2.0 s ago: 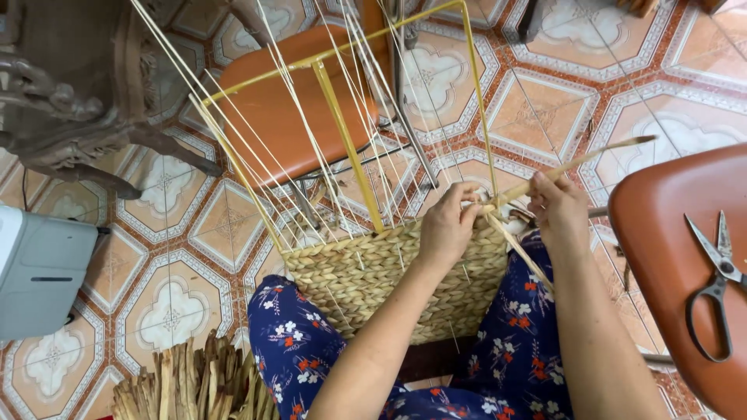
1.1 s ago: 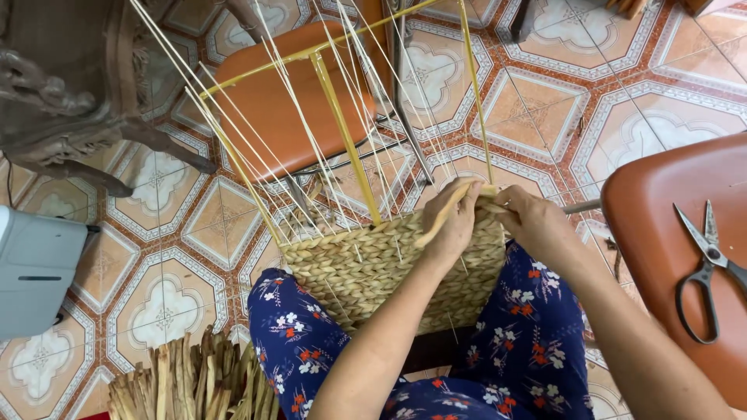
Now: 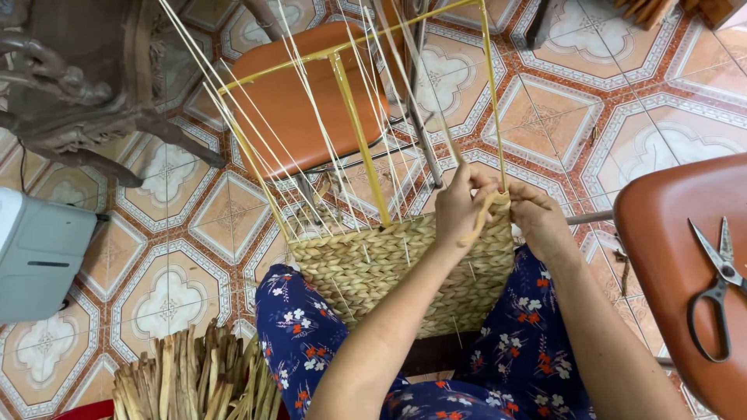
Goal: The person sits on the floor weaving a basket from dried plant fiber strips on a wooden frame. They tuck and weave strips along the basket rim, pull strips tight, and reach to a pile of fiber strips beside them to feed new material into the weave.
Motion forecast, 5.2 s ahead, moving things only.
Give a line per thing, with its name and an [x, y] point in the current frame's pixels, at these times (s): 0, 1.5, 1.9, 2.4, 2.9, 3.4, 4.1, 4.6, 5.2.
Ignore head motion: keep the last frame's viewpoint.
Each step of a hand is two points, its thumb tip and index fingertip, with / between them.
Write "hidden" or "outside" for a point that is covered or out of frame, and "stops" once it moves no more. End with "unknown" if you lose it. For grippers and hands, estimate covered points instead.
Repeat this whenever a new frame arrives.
partly woven basket on yellow frame: [390, 243] [392, 241] [391, 242] [394, 261] [392, 247] [385, 248] [373, 248] [392, 245] [391, 243]
dried fiber strip with brown tip: [449, 138] [461, 300] [463, 296] [461, 214] [448, 127] [454, 213] [453, 218] [456, 188] [455, 212]
left hand: [495, 185]/[486, 189] [467, 213]/[464, 209] [473, 218]/[464, 205] [447, 215]/[456, 223] [479, 191]/[476, 188] [444, 215]/[435, 205] [454, 211]/[442, 205] [473, 210]/[470, 210] [448, 238]/[446, 211]
right hand: [512, 207]/[495, 185] [496, 208]/[489, 200] [493, 202]/[495, 198] [486, 212]/[481, 195] [491, 198]/[489, 192] [472, 208]/[470, 200] [462, 216]/[461, 202] [473, 200]/[469, 192] [468, 201]/[469, 190]

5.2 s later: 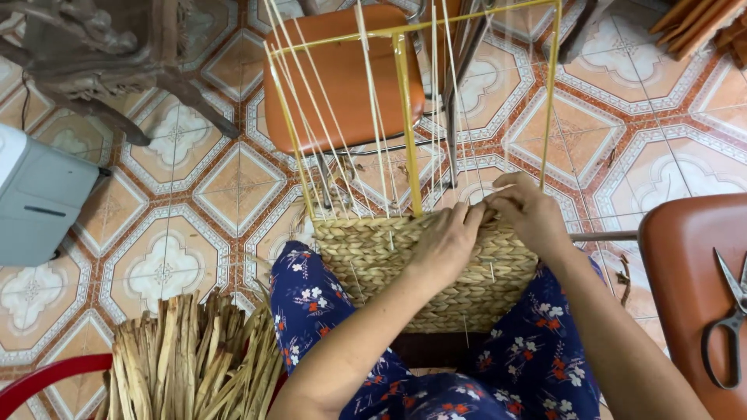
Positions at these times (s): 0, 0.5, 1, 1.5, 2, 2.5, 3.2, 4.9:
partly woven basket on yellow frame: [413, 233] [412, 238] [410, 237] [414, 237] [431, 250] [421, 238] [429, 234] [425, 233]
dried fiber strip with brown tip: [483, 210] [427, 150] [475, 201] [460, 213] [453, 210] [465, 188] [440, 219] [427, 249]
left hand: [472, 235]/[475, 208] [476, 216]/[465, 207] [485, 209]/[490, 195] [452, 227]/[445, 211] [452, 213]/[446, 202] [471, 215]/[465, 215] [419, 225]/[414, 214] [151, 160]/[151, 144]
right hand: [497, 200]/[499, 190] [481, 204]/[483, 199] [484, 206]/[479, 198] [477, 203]/[487, 198] [461, 215]/[460, 204] [472, 201]/[470, 196] [477, 200]/[482, 199] [505, 254]/[501, 247]

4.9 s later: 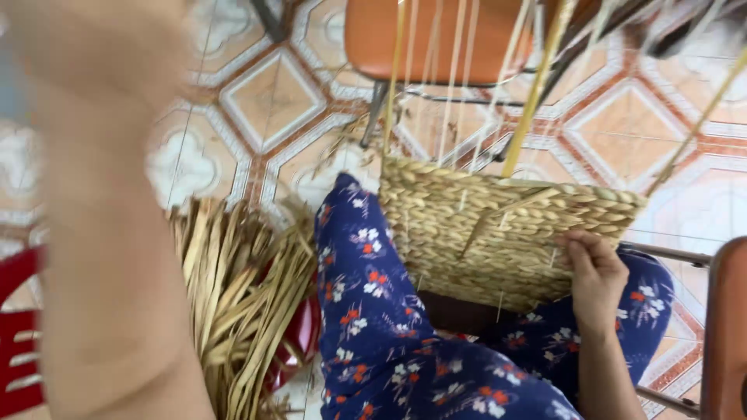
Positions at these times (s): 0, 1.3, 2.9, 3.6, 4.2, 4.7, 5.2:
partly woven basket on yellow frame: [503, 201] [527, 206] [527, 206] [517, 222] [523, 224] stops
dried fiber strip with brown tip: [490, 212] [490, 212] [490, 212] [490, 212] [549, 198] [545, 201] [544, 191]
long tan dried fiber strip: [196, 93] [552, 307] hidden [440, 187] [436, 200] [436, 192] [428, 202]
left hand: [316, 14]/outside [560, 323]/[528, 310] [422, 365]/[442, 354] [534, 199]/[547, 181] [541, 189]/[539, 185] [548, 191]/[539, 186] [522, 202]/[526, 191]
right hand: [575, 243]/[571, 236] [562, 319]/[571, 323] [651, 398]/[632, 383] [555, 211]/[549, 193] [563, 207]/[566, 203] [555, 212]/[559, 206] [556, 183]/[562, 178]

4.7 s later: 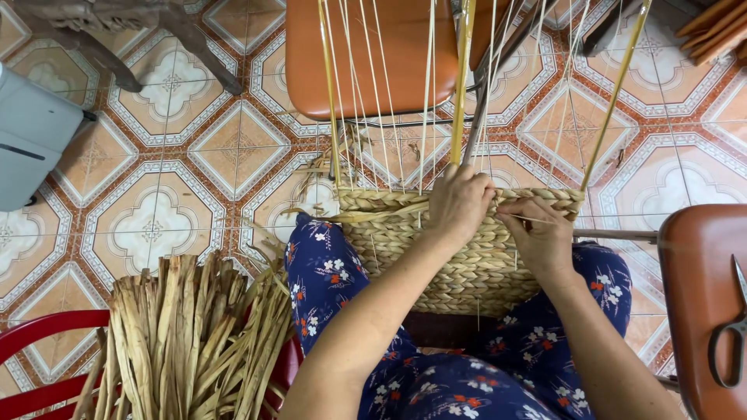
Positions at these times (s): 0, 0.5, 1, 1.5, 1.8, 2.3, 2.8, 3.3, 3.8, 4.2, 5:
partly woven basket on yellow frame: [476, 236] [478, 230] [454, 227] [468, 224] [454, 221] [472, 230] [459, 224] [461, 222] [459, 219] [464, 224] [453, 215]
dried fiber strip with brown tip: [493, 204] [490, 195] [483, 130] hidden hidden hidden hidden hidden hidden hidden hidden
long tan dried fiber strip: [391, 212] [386, 223] [371, 219] [377, 222] [371, 221] [380, 213] [370, 172] [424, 82] [391, 94] [422, 54] [374, 140]
left hand: [495, 193]/[486, 190] [474, 208]/[475, 196] [467, 186]/[470, 193] [478, 192]/[483, 184] [441, 182]/[438, 178] [463, 200]/[466, 185] [461, 188]/[453, 186] [480, 168]/[470, 168] [463, 184]/[455, 178] [474, 190]/[469, 188] [416, 195]/[405, 199]
right hand: [502, 213]/[505, 207] [499, 185]/[504, 180] [487, 186]/[489, 179] [486, 184]/[483, 176] [486, 185]/[489, 179] [487, 186]/[489, 180] [470, 201]/[471, 184] [488, 182]/[486, 178] [475, 182]/[476, 173] [485, 180]/[486, 170] [470, 181]/[474, 176]

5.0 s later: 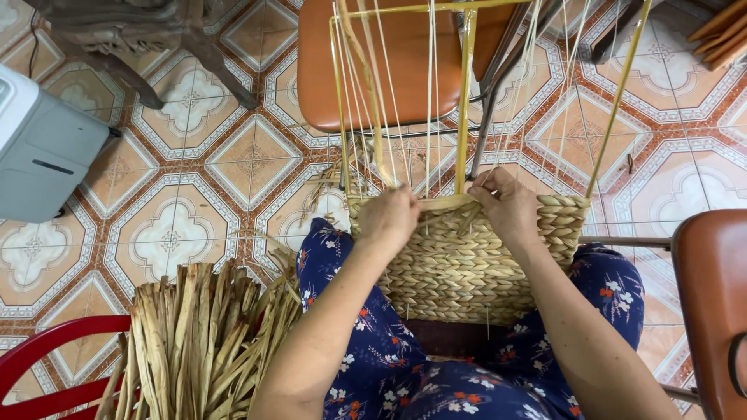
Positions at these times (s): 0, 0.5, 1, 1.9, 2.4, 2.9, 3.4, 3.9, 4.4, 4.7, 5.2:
partly woven basket on yellow frame: [458, 224] [469, 226] [464, 241] [462, 235] [459, 236] [452, 225] [458, 238] [464, 235] [463, 240] [466, 237] [462, 243]
long tan dried fiber strip: [379, 152] [380, 146] [376, 142] [438, 265] [432, 269] [429, 265] [433, 263] [417, 314] [416, 306] [414, 310] [421, 299]
pale flat dried fiber strip: hidden hidden hidden hidden hidden hidden hidden hidden [197, 286] [165, 239] [348, 247]
left hand: [421, 205]/[410, 209] [460, 212]/[447, 202] [474, 206]/[463, 201] [441, 191]/[443, 168] [440, 198]/[437, 200] [362, 201]/[350, 192] [419, 289]/[417, 271] [325, 316]/[333, 319] [227, 270]/[221, 281] [143, 184]/[153, 191] [451, 215]/[454, 205]
right hand: [474, 190]/[478, 185] [516, 157]/[517, 155] [466, 192]/[470, 184] [462, 192]/[461, 185] [467, 198]/[467, 179] [467, 196]/[470, 186] [479, 199]/[476, 185] [478, 199]/[475, 191] [474, 201]/[472, 190] [475, 200]/[475, 186] [469, 198]/[469, 181]

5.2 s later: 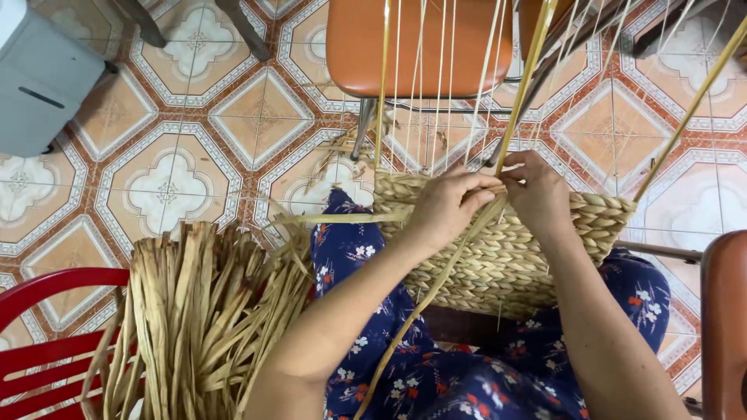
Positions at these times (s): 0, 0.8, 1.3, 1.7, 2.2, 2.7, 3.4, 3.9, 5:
long tan dried fiber strip: [441, 280] [448, 265] [448, 264] [450, 265] [455, 265] [441, 296] [391, 273] [391, 186] [359, 188]
pale flat dried fiber strip: [373, 218] [377, 215] [376, 213] [381, 213] [381, 214] [383, 217] [371, 226] [375, 223] [364, 238]
left hand: [494, 196]/[498, 185] [490, 172]/[487, 173] [485, 176]/[483, 180] [487, 178]/[483, 176] [488, 178]/[494, 179] [507, 217]/[488, 168] [450, 205]/[449, 202] [473, 190]/[468, 195] [473, 229]/[457, 185]
right hand: [506, 182]/[509, 163] [508, 178]/[508, 164] [512, 174]/[508, 161] [511, 180]/[507, 162] [509, 180]/[506, 160] [510, 188]/[508, 167] [499, 200]/[492, 172] [489, 182]/[494, 173] [492, 172]/[496, 161]

